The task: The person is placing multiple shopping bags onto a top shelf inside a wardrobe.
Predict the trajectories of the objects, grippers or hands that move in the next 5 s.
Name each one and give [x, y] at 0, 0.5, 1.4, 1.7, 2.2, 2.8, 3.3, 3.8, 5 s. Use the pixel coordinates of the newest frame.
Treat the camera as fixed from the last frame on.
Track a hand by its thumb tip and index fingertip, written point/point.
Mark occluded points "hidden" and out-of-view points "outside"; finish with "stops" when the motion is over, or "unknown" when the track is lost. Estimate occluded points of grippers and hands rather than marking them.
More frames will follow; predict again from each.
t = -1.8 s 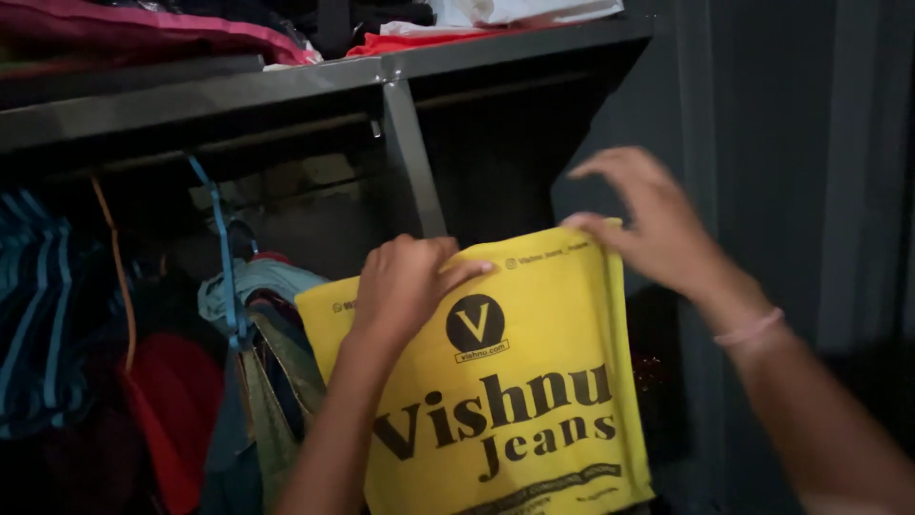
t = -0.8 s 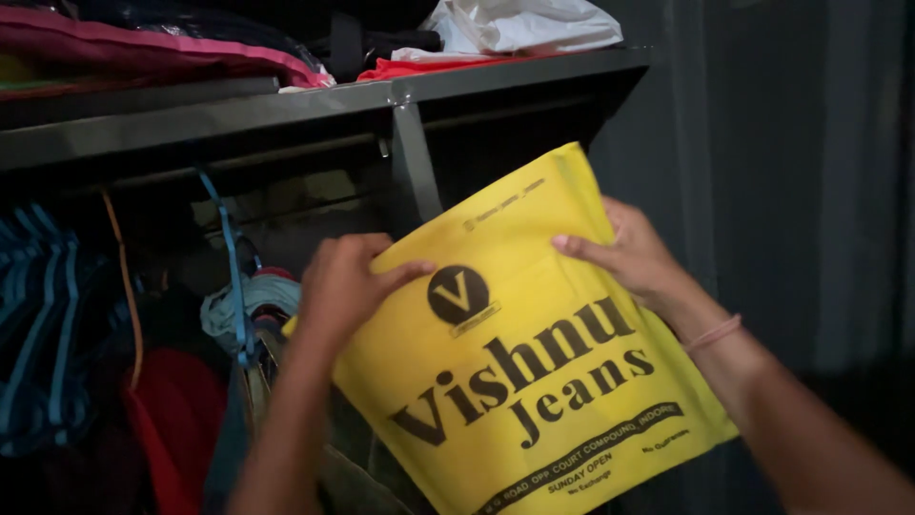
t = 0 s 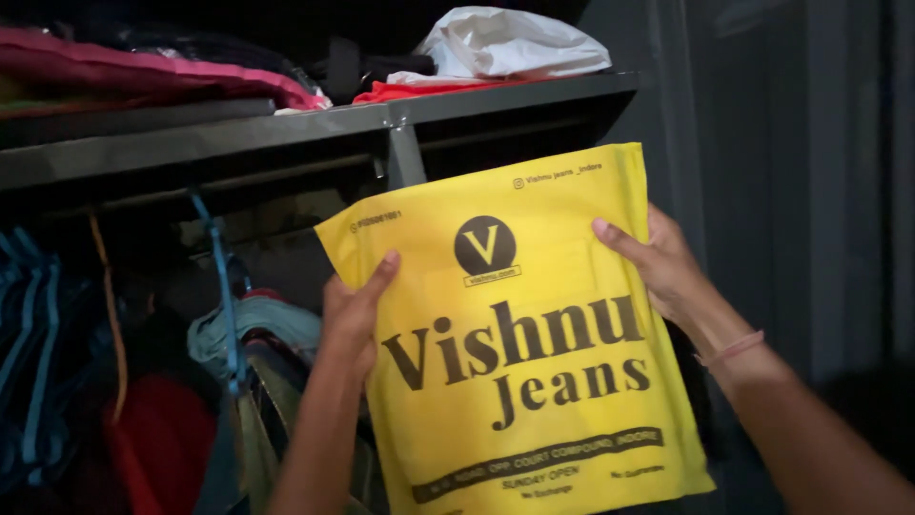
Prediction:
yellow Vishnu Jeans bag: [515, 336] [517, 322] [543, 232] [521, 107] outside outside outside outside outside
left hand: [395, 258]/[394, 249] [386, 230]/[390, 226] [405, 167]/[421, 149] [267, 70]/[351, 62] outside outside outside outside outside
right hand: [601, 223]/[597, 208] [620, 194]/[616, 174] [665, 103]/[646, 99] [696, 9]/[676, 17] outside outside outside outside outside

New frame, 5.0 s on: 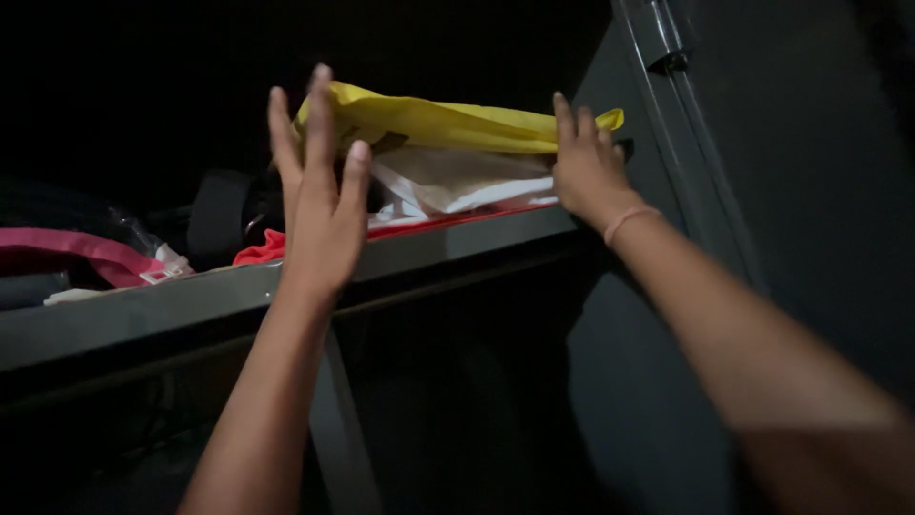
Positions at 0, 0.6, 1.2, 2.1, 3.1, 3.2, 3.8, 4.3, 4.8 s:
yellow Vishnu Jeans bag: [457, 124] [468, 133] [477, 125] [463, 120] [458, 128] [462, 120] [476, 120] stops
left hand: [362, 150]/[323, 89] [383, 168]/[321, 101] [391, 182]/[307, 92] [413, 201]/[381, 111] [427, 194]/[359, 117] [429, 194]/[372, 123] [422, 192]/[410, 132] [436, 191]/[404, 151] [436, 188]/[377, 127]
right hand: [566, 166]/[563, 101] [512, 171]/[521, 113] [450, 173]/[447, 110] [488, 139]/[510, 102] [498, 142]/[488, 124] [512, 145]/[511, 114] [529, 197]/[539, 181] [529, 178]/[554, 158] [561, 181]/[554, 123]

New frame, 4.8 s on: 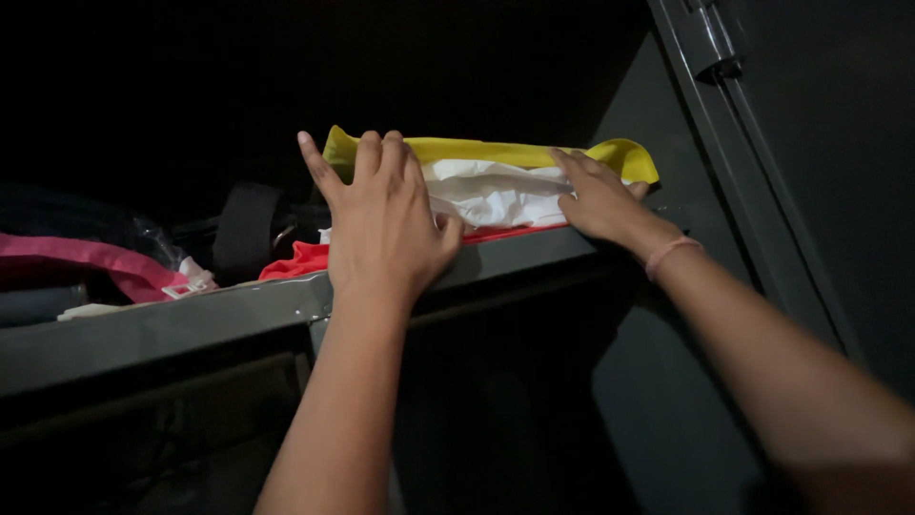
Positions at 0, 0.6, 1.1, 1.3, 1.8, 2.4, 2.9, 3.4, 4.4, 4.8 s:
yellow Vishnu Jeans bag: [486, 150] [495, 144] [504, 147] [501, 147] [498, 144] [488, 141] [478, 142] [466, 159] [466, 159] hidden
left hand: [446, 209]/[391, 150] [458, 210]/[407, 166] [465, 209]/[414, 159] [460, 210]/[415, 164] [444, 203]/[380, 151] [441, 203]/[381, 120] [455, 218]/[424, 136] [468, 266]/[451, 216] [503, 313]/[473, 286] [724, 374]/[686, 317]
right hand: [562, 204]/[555, 149] [623, 187]/[635, 159] [579, 184]/[571, 139] [569, 182]/[568, 139] [547, 205]/[550, 159] [540, 201]/[557, 137] [524, 212]/[526, 165] [508, 260]/[503, 217] [501, 319]/[484, 293] [699, 375]/[690, 344]

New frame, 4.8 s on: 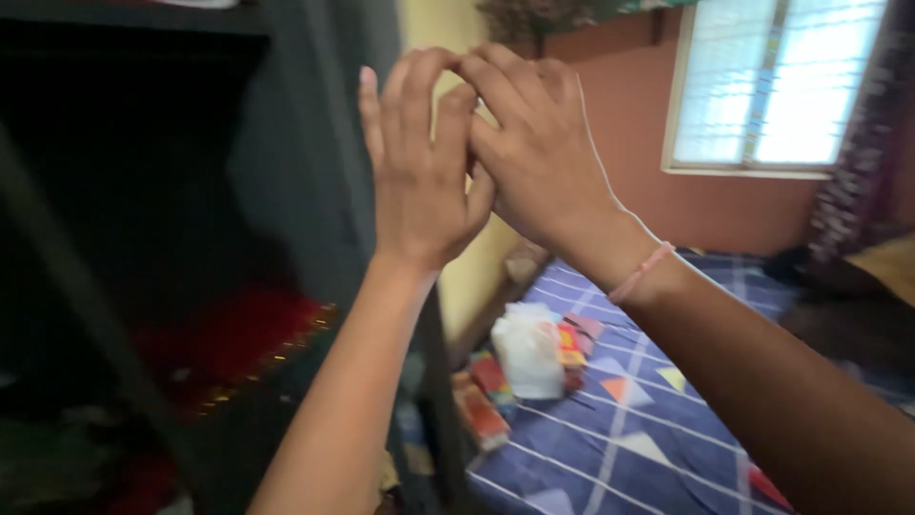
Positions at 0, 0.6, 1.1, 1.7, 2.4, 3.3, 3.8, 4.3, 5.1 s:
red printed plastic bag: hidden [799, 456] [799, 456] [799, 456] [799, 456] [855, 490] [852, 439] [811, 376] [605, 400]
clear zip pouch with white trim: hidden [865, 502] [865, 502] outside outside outside [826, 510] [778, 414] [605, 422]
left hand: [483, 147]/[473, 86] [879, 313]/[879, 262] [897, 439]/[899, 411] outside/[815, 509] outside/[771, 510] outside [776, 467]/[724, 449] [723, 395]/[706, 388] [556, 418]/[516, 401]
right hand: [466, 144]/[467, 116] [856, 320]/[846, 288] [888, 447]/[879, 411] outside outside outside [893, 502]/[885, 511] [841, 416]/[839, 400] [634, 358]/[629, 352]

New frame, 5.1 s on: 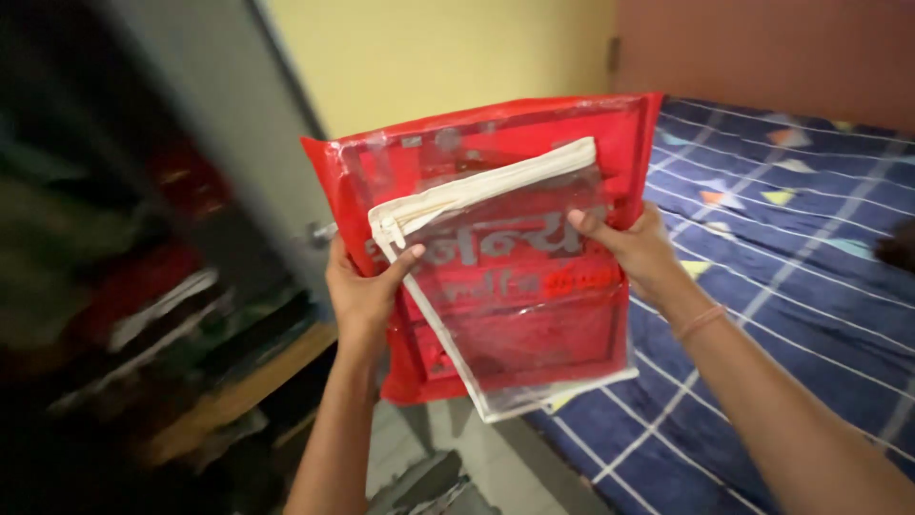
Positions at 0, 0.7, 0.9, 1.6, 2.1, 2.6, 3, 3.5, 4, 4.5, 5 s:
red printed plastic bag: [497, 250] [251, 269] [201, 278] [168, 264] [162, 244] [180, 194] [219, 154] [235, 130] [240, 83] [252, 40] [260, 8]
clear zip pouch with white trim: [503, 279] [251, 295] [211, 300] [179, 296] [171, 267] [165, 188] [190, 140] [219, 118] [206, 81] [211, 41] [212, 7]
left hand: [416, 249]/[378, 218] [88, 244]/[84, 251] [56, 246]/[47, 249] [63, 242]/outside [59, 199]/[22, 174] [2, 115]/outside [7, 48]/outside [98, 78]/[89, 78] outside [114, 22]/outside outside
right hand: [577, 219]/[584, 213] [273, 197]/[318, 67] [220, 186]/[189, 84] [173, 211]/[174, 171] [165, 182]/[163, 152] [202, 74]/[193, 35] [229, 48]/[231, 28] [237, 27]/[245, 13] [262, 35]/[270, 6] [270, 2]/outside outside

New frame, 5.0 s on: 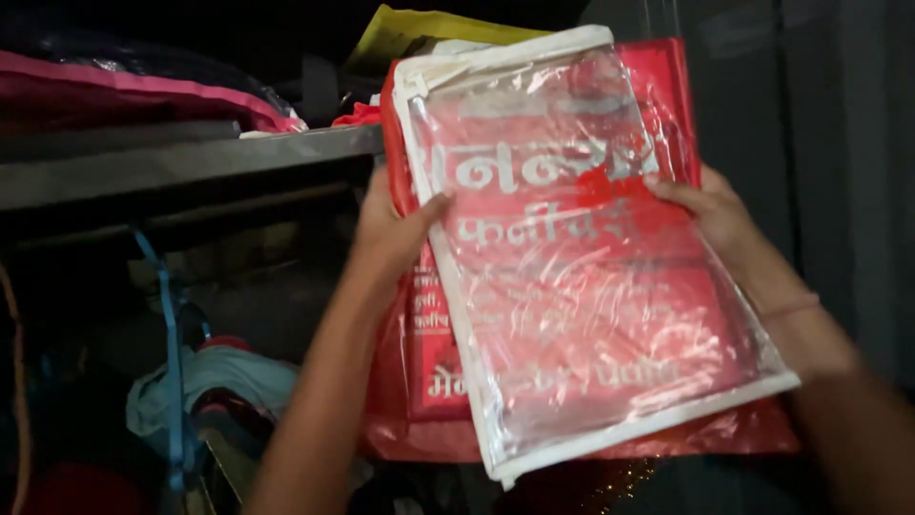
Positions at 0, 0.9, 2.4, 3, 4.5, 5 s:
red printed plastic bag: [560, 250] [559, 30] outside outside outside outside
clear zip pouch with white trim: [579, 250] [590, 12] outside outside outside outside
left hand: [449, 194]/[422, 160] [432, 26]/outside outside outside [531, 49]/outside [593, 40]/[574, 36]
right hand: [654, 183]/[645, 160] [700, 8]/[697, 12] outside outside [666, 40]/[688, 15] [665, 36]/[687, 5]

